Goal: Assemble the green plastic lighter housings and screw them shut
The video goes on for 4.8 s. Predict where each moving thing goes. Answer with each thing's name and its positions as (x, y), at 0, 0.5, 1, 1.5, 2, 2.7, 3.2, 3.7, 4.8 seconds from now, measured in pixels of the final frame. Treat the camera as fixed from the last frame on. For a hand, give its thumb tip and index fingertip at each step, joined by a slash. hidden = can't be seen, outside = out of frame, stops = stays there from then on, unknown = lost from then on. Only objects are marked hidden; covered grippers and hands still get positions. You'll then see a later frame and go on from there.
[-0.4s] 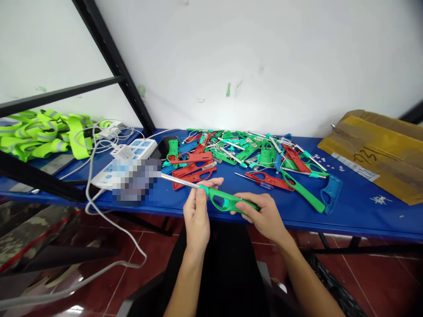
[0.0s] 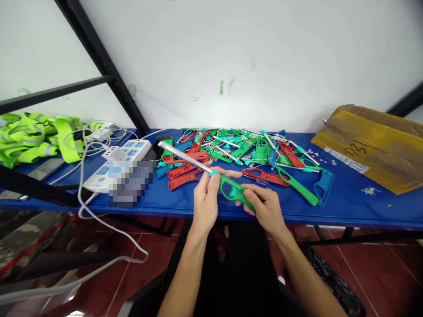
green lighter with metal nozzle: (217, 176) (221, 169) (239, 167) (296, 168) (282, 165) (276, 165) (274, 169) (292, 189) (212, 163)
left hand: (217, 172)/(225, 174) (218, 166)/(220, 159) (232, 188)/(230, 165) (224, 177)/(230, 168) (226, 179)/(233, 169) (244, 194)/(243, 175) (244, 195)/(248, 191) (239, 187)/(244, 186) (227, 174)/(219, 170)
right hand: (242, 188)/(233, 190) (235, 188)/(232, 177) (241, 182)/(237, 184) (277, 172)/(274, 193) (268, 174)/(258, 177) (265, 174)/(253, 175) (246, 184)/(246, 180) (246, 193)/(247, 187) (383, 199)/(393, 202)

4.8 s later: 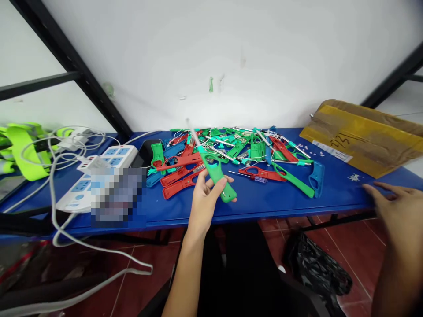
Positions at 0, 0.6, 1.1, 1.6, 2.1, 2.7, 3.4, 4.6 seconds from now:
green lighter with metal nozzle: (210, 166) (204, 166) (205, 165) (204, 170) (201, 167) stops
left hand: (228, 177)/(218, 172) (229, 175)/(218, 170) (228, 176)/(219, 168) (222, 174)/(217, 171) (224, 175)/(216, 171) (225, 176)/(217, 170) (228, 178)/(218, 168) (204, 169)/(211, 177)
right hand: (365, 184)/(372, 186) (371, 175)/(380, 189) unknown

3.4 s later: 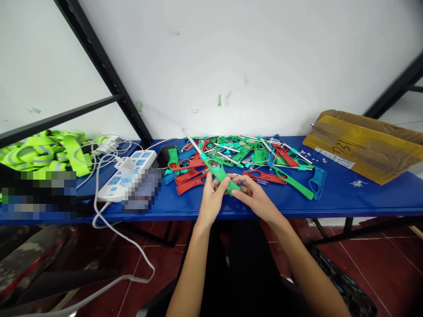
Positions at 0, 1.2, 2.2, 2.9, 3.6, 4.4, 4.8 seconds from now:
small screwdriver: (258, 181) (253, 181) (239, 186) (240, 187) (241, 188) (240, 187) (237, 194)
left hand: (232, 176)/(224, 169) (212, 167)/(217, 176) (215, 172)/(213, 173) (215, 173)/(218, 170) (218, 173)/(216, 173) (218, 173)/(215, 175) (214, 172)/(212, 175)
right hand: (232, 189)/(233, 185) (261, 184)/(260, 183) (249, 182)/(246, 181) (250, 182)/(247, 183) (250, 181)/(248, 183) (249, 181)/(247, 183) (244, 197)/(241, 192)

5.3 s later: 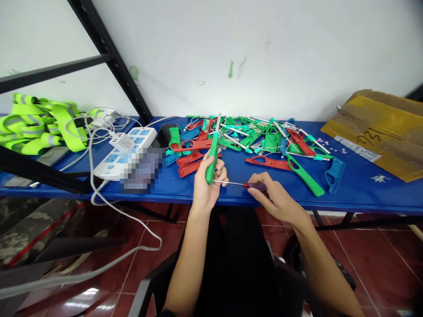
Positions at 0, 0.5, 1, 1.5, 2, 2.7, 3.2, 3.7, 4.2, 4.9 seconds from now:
right hand: (249, 189)/(250, 186) (247, 189)/(248, 185) (247, 188)/(248, 184) (247, 187)/(249, 184) (247, 190)/(249, 187) (249, 186)/(254, 188) (249, 191)/(251, 188) (246, 191)/(255, 197) (249, 185)/(250, 188) (252, 182)/(252, 183)

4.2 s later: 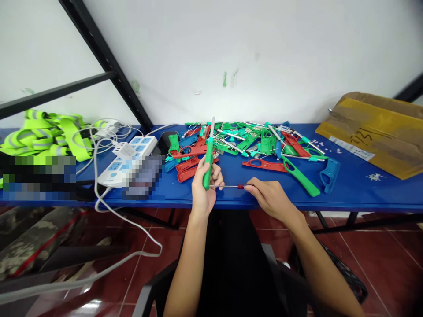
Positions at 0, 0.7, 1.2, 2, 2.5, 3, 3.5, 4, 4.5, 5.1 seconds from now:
green lighter with metal nozzle: (210, 151) (211, 150) (208, 152) (211, 151) (216, 150) (202, 168) (207, 171) (222, 163) (213, 165) (224, 155)
small screwdriver: (239, 187) (241, 186) (238, 186) (239, 189) (241, 189) (233, 215) (228, 229) (228, 220) (234, 223) (227, 218)
left hand: (213, 162)/(211, 165) (216, 161)/(214, 160) (214, 162)/(214, 160) (216, 161)/(216, 159) (220, 162)/(220, 157) (206, 183)/(209, 179) (204, 188)/(210, 174) (213, 187)/(221, 169) (211, 187)/(217, 170) (215, 191)/(224, 166)
right hand: (244, 187)/(246, 191) (247, 185)/(247, 186) (244, 189)/(244, 189) (242, 191)/(244, 193) (242, 191)/(242, 198) (240, 217)/(238, 210) (231, 234)/(231, 229) (232, 213)/(241, 235) (236, 225)/(239, 225) (230, 216)/(238, 232)

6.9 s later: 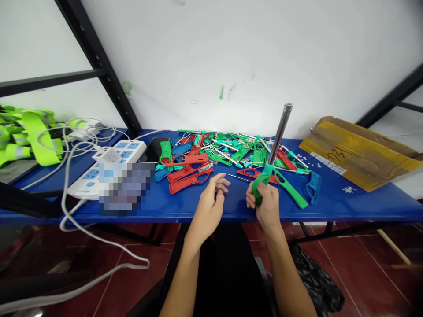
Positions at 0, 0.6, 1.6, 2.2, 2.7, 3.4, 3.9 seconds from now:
green lighter with metal nozzle: (269, 166) (260, 165) hidden hidden hidden hidden hidden
metal nozzle tube with teal collar: (228, 158) (228, 158) (228, 158) (228, 158) (230, 144) (206, 166) hidden
left hand: (222, 189)/(226, 176) (223, 188)/(227, 177) (228, 188)/(229, 175) (230, 191)/(237, 188) (229, 172)/(235, 172) (194, 123)/(199, 123) (190, 129)/(194, 129)
right hand: (254, 178)/(249, 193) (252, 174)/(248, 190) (369, 124)/(375, 129) (233, 162)/(237, 161) (236, 147)/(235, 146) (212, 177)/(209, 170) (200, 178)/(197, 172)

